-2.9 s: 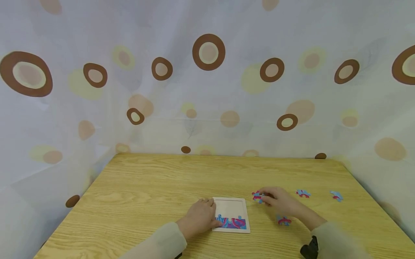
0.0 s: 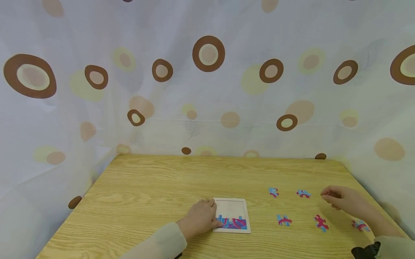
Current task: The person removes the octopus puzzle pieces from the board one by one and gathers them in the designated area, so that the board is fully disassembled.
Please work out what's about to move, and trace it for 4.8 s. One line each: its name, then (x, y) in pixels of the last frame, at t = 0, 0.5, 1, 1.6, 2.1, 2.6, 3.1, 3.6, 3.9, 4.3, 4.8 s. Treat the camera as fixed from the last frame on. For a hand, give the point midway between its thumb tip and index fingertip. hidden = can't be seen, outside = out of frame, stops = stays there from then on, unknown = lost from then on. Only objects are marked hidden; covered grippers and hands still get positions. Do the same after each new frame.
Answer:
blue and purple corner puzzle piece: (222, 222) (222, 222) (222, 222) (221, 222) (220, 222) (223, 219) (224, 218) (263, 228) (284, 244) (301, 257) (300, 258)
right hand: (321, 194) (268, 194) (234, 211) (225, 216) (226, 215) (227, 211) (232, 208) (267, 217) (286, 231) (302, 248) (302, 252)

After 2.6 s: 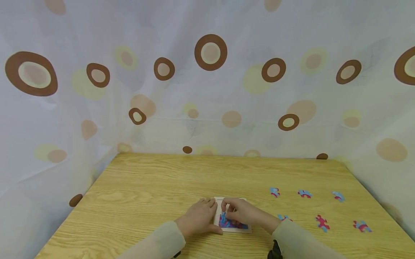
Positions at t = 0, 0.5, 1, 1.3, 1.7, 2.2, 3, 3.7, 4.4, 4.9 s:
blue and purple corner puzzle piece: (224, 219) (225, 217) (264, 228) (285, 244) (302, 257) (301, 258) stops
right hand: (228, 210) (233, 207) (268, 217) (287, 231) (303, 249) (303, 252) (257, 218) (237, 219) (239, 214) (239, 213)

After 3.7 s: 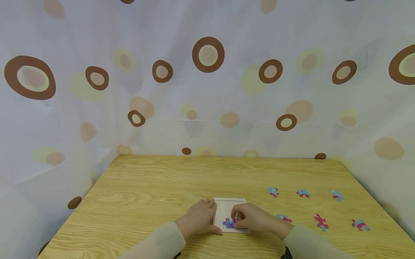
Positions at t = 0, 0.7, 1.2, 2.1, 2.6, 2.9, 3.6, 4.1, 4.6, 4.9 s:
purple, pink and blue edge puzzle piece: (230, 223) (231, 223) (232, 223) (296, 227) (341, 255) outside outside hidden hidden hidden
right hand: (236, 219) (238, 214) (238, 213) (301, 218) (342, 243) (347, 252) (321, 227) (271, 208) (247, 216) (244, 216)

